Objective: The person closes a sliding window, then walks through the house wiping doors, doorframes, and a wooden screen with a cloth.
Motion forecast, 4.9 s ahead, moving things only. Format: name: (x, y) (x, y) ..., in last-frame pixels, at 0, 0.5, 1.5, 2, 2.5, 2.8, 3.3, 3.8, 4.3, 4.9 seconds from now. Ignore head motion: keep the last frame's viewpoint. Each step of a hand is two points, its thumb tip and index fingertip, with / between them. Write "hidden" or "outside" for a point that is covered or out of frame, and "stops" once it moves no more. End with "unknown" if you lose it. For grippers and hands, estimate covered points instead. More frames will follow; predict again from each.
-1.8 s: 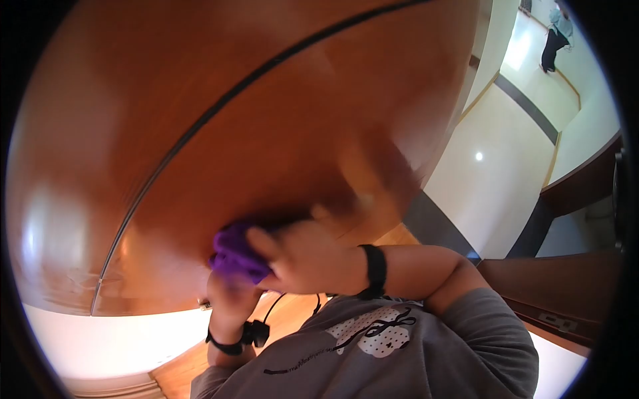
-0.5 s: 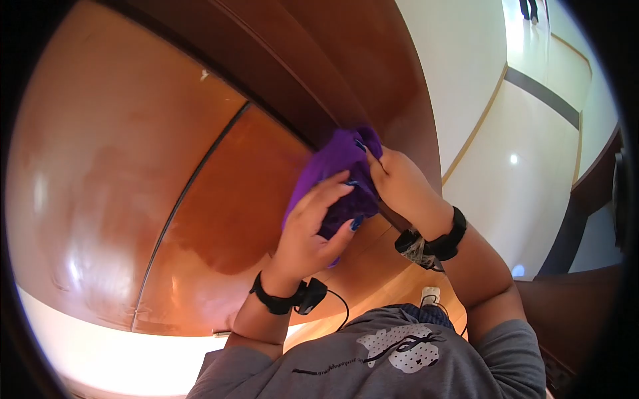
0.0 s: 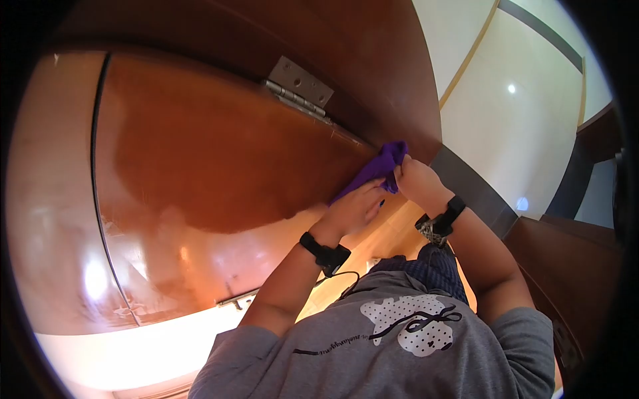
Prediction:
purple cleaning cloth: (377, 169) (358, 199) (250, 279) (262, 254) (361, 164) (376, 144) (374, 76) (367, 79) outside (302, 28)
left hand: (379, 207)/(385, 193) (357, 233)/(363, 220) (248, 294)/(247, 288) (258, 272)/(260, 265) (347, 184)/(346, 179) (363, 174)/(362, 164) (405, 128)/(386, 84) (413, 119)/(394, 86) unknown
right hand: (398, 167)/(403, 170) (369, 209)/(382, 207) (261, 290)/(266, 283) (282, 272)/(274, 259) (375, 217)/(370, 180) (391, 196)/(384, 158) (418, 108)/(379, 67) (402, 77)/(375, 61) unknown

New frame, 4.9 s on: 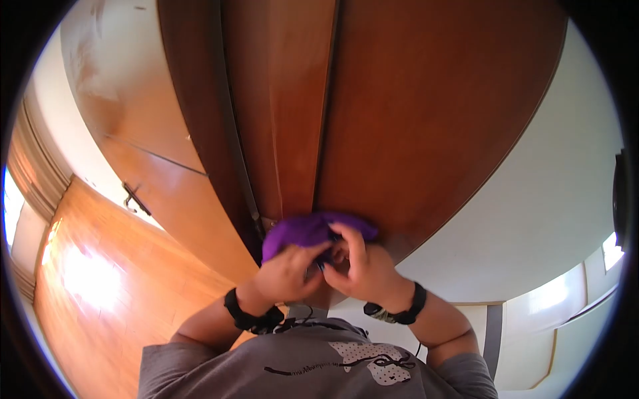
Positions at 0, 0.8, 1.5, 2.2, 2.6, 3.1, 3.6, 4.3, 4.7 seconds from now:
purple cleaning cloth: (312, 232) (394, 244) (366, 271) (403, 276) (432, 283) (487, 366) (526, 398) hidden hidden
left hand: (317, 274)/(324, 243) (392, 283)/(419, 268) (362, 298)/(369, 291) (375, 291)/(392, 294) (402, 283)/(421, 289) (474, 353)/(483, 362) (512, 384)/(518, 390) unknown
right hand: (327, 268)/(333, 224) (402, 284)/(438, 245) (382, 278)/(390, 274) (405, 289)/(395, 297) (426, 290)/(414, 299) (485, 375)/(476, 381) unknown

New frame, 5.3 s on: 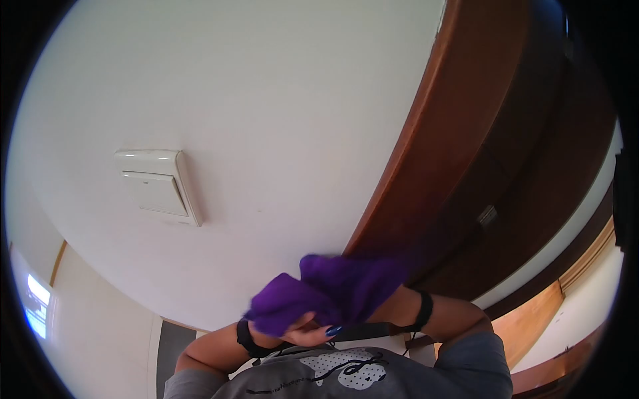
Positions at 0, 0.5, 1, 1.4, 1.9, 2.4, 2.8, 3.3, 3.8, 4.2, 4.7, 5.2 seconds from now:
purple cleaning cloth: (332, 289) (405, 229) (381, 240) (399, 176) (456, 96) (399, 208) (392, 252) (437, 240) (378, 315) (397, 300) (396, 307) (422, 298)
left hand: (325, 327)/(333, 312) (390, 294)/(401, 267) (393, 260)/(395, 235) (374, 253)/(383, 227) (401, 200)/(415, 180) (395, 240)/(410, 218) (382, 295)/(395, 273) (387, 294)/(395, 284) (353, 332)/(348, 327) (363, 324)/(361, 323) (368, 335)/(358, 330) (397, 322)/(374, 325)
right hand: (328, 304)/(314, 278) (371, 250)/(368, 204) (381, 260)/(373, 221) (394, 186)/(391, 152) (460, 135)/(442, 78) (408, 239)/(391, 188) (400, 283)/(387, 246) (432, 246)/(419, 236) (352, 313)/(351, 310) (368, 295)/(360, 295) (379, 318)/(373, 314) (402, 314)/(394, 312)

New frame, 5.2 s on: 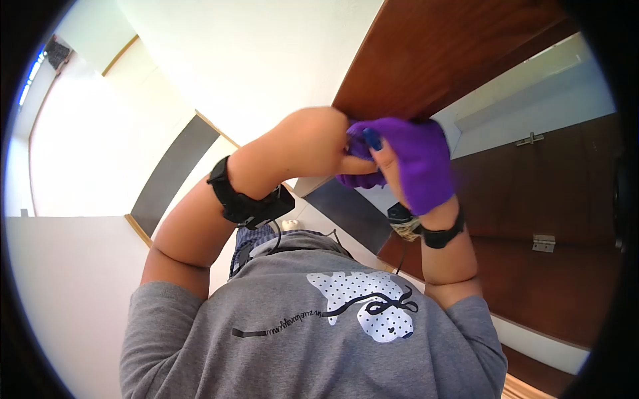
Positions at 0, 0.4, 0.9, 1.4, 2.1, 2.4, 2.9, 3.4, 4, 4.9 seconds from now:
purple cleaning cloth: (407, 160) (349, 176) (383, 158) (358, 171) (377, 123) (364, 132) (384, 116) (452, 87) (455, 184) outside
left hand: (362, 170)/(338, 153) (324, 182)/(304, 172) (358, 169)/(329, 165) (337, 179)/(318, 172) (397, 155)/(415, 135) (398, 150)/(418, 141) (412, 141)/(438, 127) (413, 136)/(439, 105) (442, 233)/(471, 204) outside
right hand: (365, 140)/(358, 130) (324, 169)/(318, 164) (339, 140)/(337, 136) (332, 163)/(328, 158) (420, 114)/(398, 122) (395, 118)/(381, 112) (407, 118)/(401, 112) (464, 74)/(471, 54) (470, 161)/(477, 138) (426, 351)/(460, 340)

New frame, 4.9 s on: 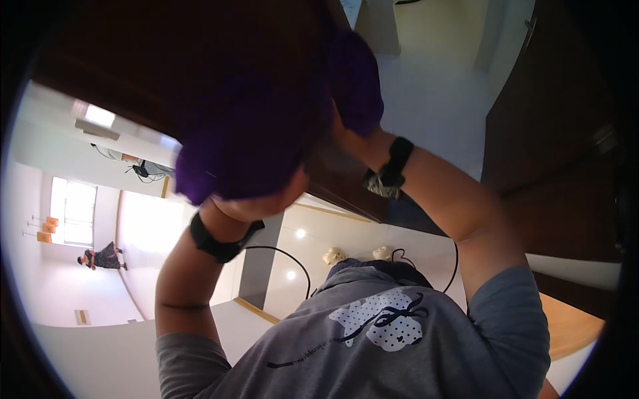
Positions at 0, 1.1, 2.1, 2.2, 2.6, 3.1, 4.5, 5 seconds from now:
purple cleaning cloth: (270, 125) (370, 160) (569, 268) (584, 269) (607, 220) hidden hidden hidden
left hand: (300, 172)/(302, 137) (386, 234)/(412, 214) (542, 284)/(570, 277) (554, 271)/(579, 262) (577, 219)/(581, 220) (607, 159)/(610, 166) unknown
right hand: (321, 97)/(325, 67) (347, 173)/(345, 150) (528, 258)/(530, 246) (559, 257)/(559, 248) (599, 203)/(597, 200) unknown

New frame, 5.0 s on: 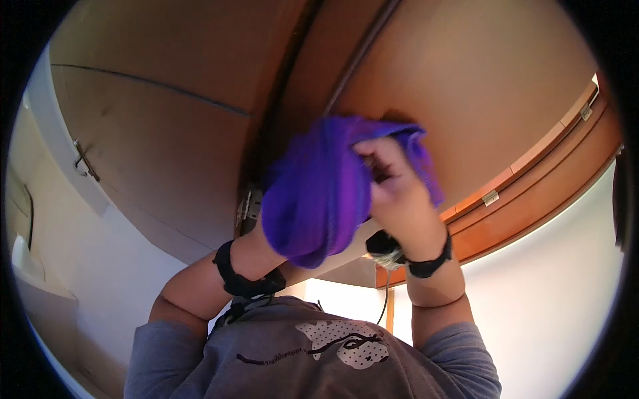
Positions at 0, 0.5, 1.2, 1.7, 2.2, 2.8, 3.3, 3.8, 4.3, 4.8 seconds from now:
purple cleaning cloth: (329, 185) (397, 230) (363, 254) (390, 263) (485, 208) (506, 194) (410, 253) (459, 186) (361, 246) (370, 272)
left hand: (312, 181)/(345, 176) (388, 253)/(384, 235) (360, 256)/(368, 249) (396, 276)/(399, 262) (484, 221)/(486, 195) (503, 191)/(507, 176) (392, 265)/(392, 255) (441, 181)/(454, 173) (343, 249)/(346, 246) (361, 282)/(367, 279)
right hand: (348, 174)/(352, 149) (417, 219)/(408, 201) (367, 251)/(375, 231) (386, 267)/(388, 250) (487, 197)/(485, 180) (520, 183)/(514, 175) (418, 253)/(420, 240) (464, 185)/(471, 177) (372, 241)/(373, 234) (379, 277)/(381, 278)

